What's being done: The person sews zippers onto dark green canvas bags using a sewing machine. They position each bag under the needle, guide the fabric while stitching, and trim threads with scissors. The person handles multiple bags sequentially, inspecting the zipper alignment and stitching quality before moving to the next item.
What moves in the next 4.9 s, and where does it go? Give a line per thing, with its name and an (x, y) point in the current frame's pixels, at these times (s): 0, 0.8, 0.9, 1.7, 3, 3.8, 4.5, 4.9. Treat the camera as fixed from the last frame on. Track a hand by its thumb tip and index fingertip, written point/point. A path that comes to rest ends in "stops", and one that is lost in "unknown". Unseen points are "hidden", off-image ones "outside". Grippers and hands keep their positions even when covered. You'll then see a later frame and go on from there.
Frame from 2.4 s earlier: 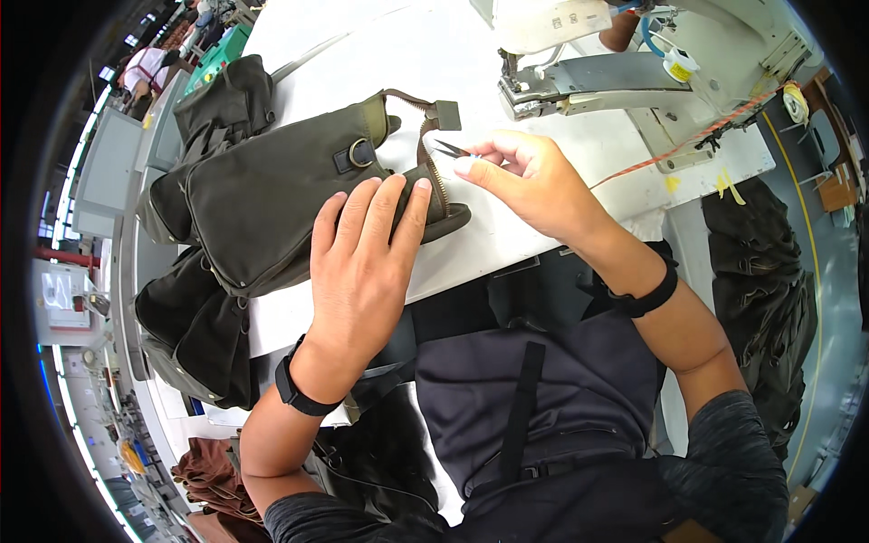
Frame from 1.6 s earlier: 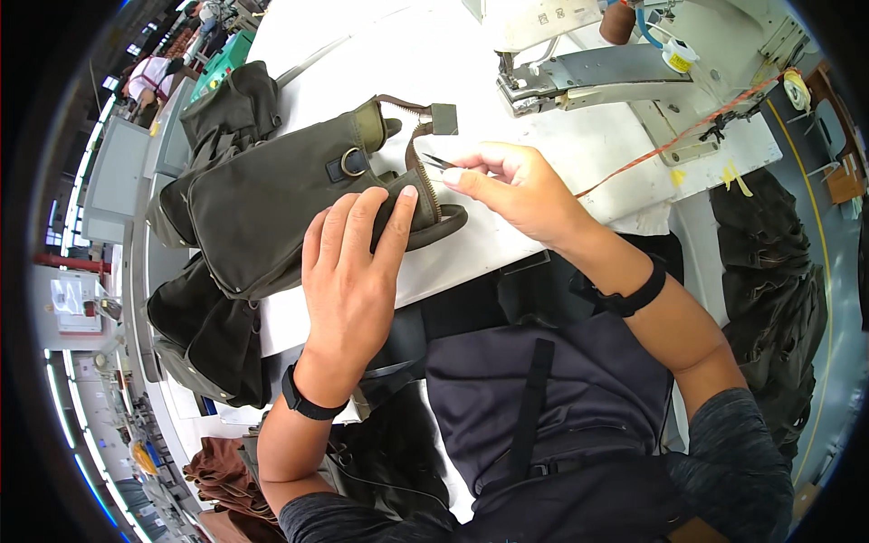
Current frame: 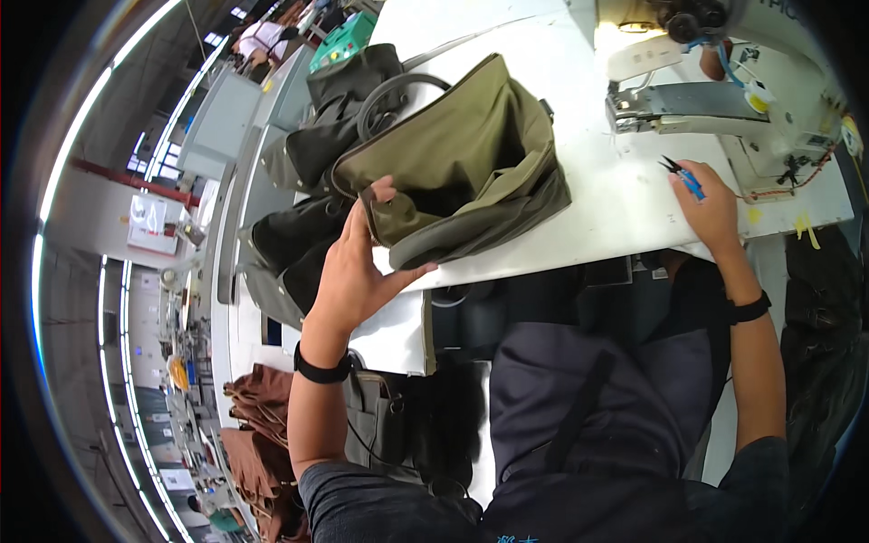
dark green canvas bag: (455, 170) (453, 196) (457, 211) (443, 48) (420, 4) stops
dark green canvas bag: hidden hidden hidden hidden (322, 13) (449, 90) (455, 169) (502, 179)
blue thread snips: (686, 179) (689, 183) (687, 182) (693, 190) (688, 188) (680, 181) (683, 168) (700, 169)
left hand: (426, 266)/(385, 180) (409, 288)/(379, 258) (415, 308)/(385, 273) outside/(383, 17) (272, 21)/(285, 27) (344, 66)/(348, 34) (388, 172)/(394, 175) (411, 175)/(395, 158)
right hand: (675, 177)/(680, 163) (676, 179)/(684, 167) (676, 181)/(683, 170) (681, 190)/(687, 177) (678, 189)/(683, 175) (672, 181)/(678, 169) (674, 169)/(683, 157) (630, 238)/(627, 209)

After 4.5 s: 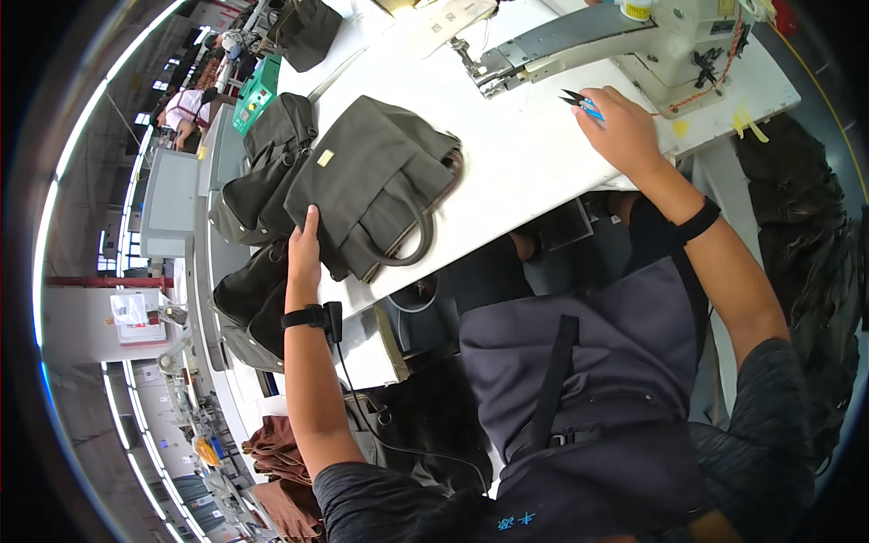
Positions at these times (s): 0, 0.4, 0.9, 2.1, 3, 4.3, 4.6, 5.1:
dark green canvas bag: (373, 183) (410, 179) (400, 187) (403, 192) (409, 184) stops
left hand: (314, 206)/(323, 206) (326, 205)/(311, 194) outside (441, 253)/(490, 266) (424, 207)/(460, 187) (437, 217)/(472, 192) (432, 224)/(464, 195) (379, 249)/(426, 198)
right hand: (579, 111)/(586, 96) (545, 195)/(532, 168) (477, 215)/(496, 202) (481, 230)/(477, 226) (520, 217)/(518, 202) (769, 475)/(761, 453) (787, 455)/(777, 439) (761, 416)/(748, 403)

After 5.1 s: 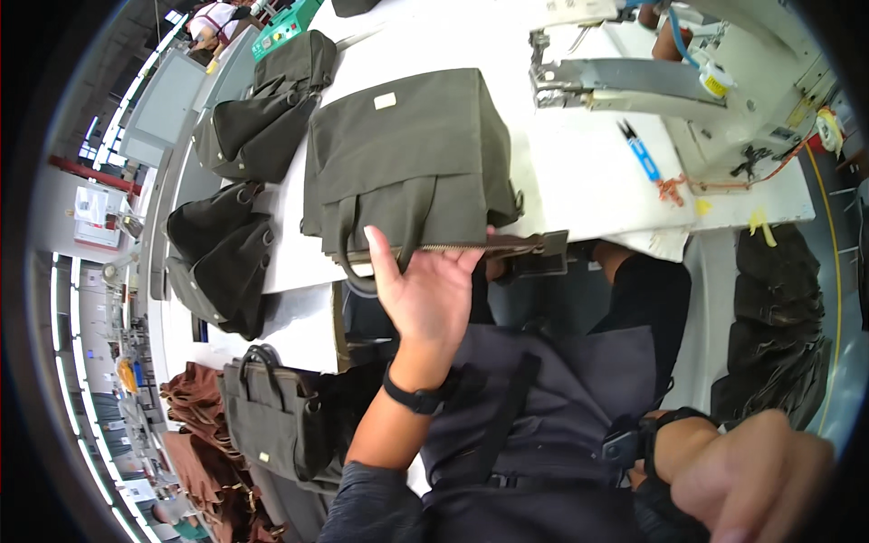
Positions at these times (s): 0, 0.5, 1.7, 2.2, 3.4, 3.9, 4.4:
dark green canvas bag: (407, 166) (409, 123) (439, 66) (441, 63) (436, 61) (434, 65) (440, 72)
left hand: (362, 227)/(432, 188) (349, 128)/(386, 106) (449, 16)/(479, 6) (447, 37)/(485, 24) (445, 73)/(475, 57) (465, 61)/(490, 52) (493, 51)/(522, 41)
right hand: (746, 511)/(744, 500) (719, 251)/(702, 218) (570, 50)/(581, 57) (552, 56)/(559, 45) (557, 73)/(565, 72) (566, 63)/(567, 54) (541, 40)/(546, 44)

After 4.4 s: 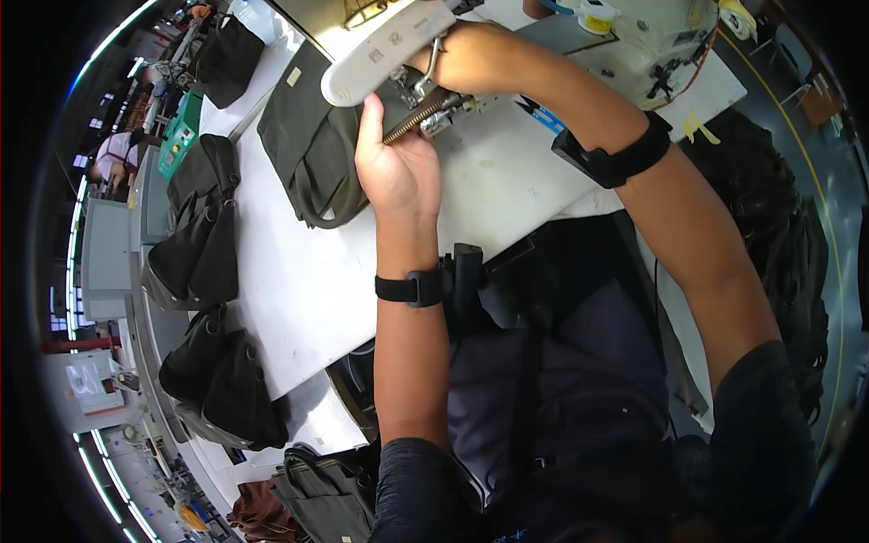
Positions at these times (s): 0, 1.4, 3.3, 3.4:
left hand: (362, 96)/(386, 70) (403, 132)/(422, 144) (443, 132)/(416, 156) (442, 133)/(418, 155)
right hand: (404, 58)/(414, 57) (428, 66)/(432, 39) stops

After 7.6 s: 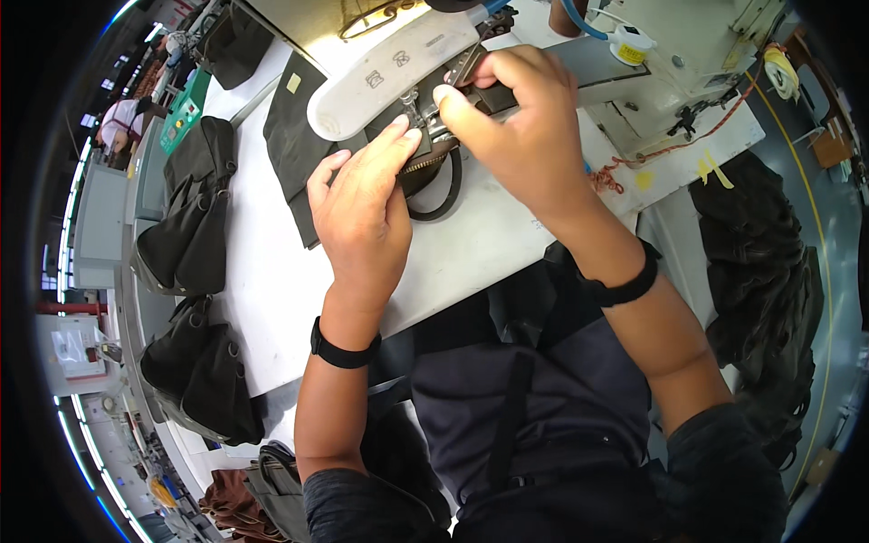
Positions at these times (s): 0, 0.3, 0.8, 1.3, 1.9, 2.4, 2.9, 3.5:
dark green canvas bag: (323, 147) (323, 144) (316, 165) (305, 160) (307, 167) (305, 153) (305, 149) (304, 145)
left hand: (384, 173)/(413, 139) (381, 178)/(413, 136) (390, 180)/(414, 145) (388, 180)/(412, 145) (409, 159)/(416, 147) (408, 156)/(415, 144) (409, 154)/(413, 142) (405, 148)/(411, 140)
right hand: (438, 96)/(463, 90) (467, 127)/(481, 128) (436, 151)/(430, 175) (438, 135)/(432, 164) (450, 124)/(449, 158) (444, 121)/(464, 152) (445, 96)/(435, 120) (442, 99)/(432, 119)

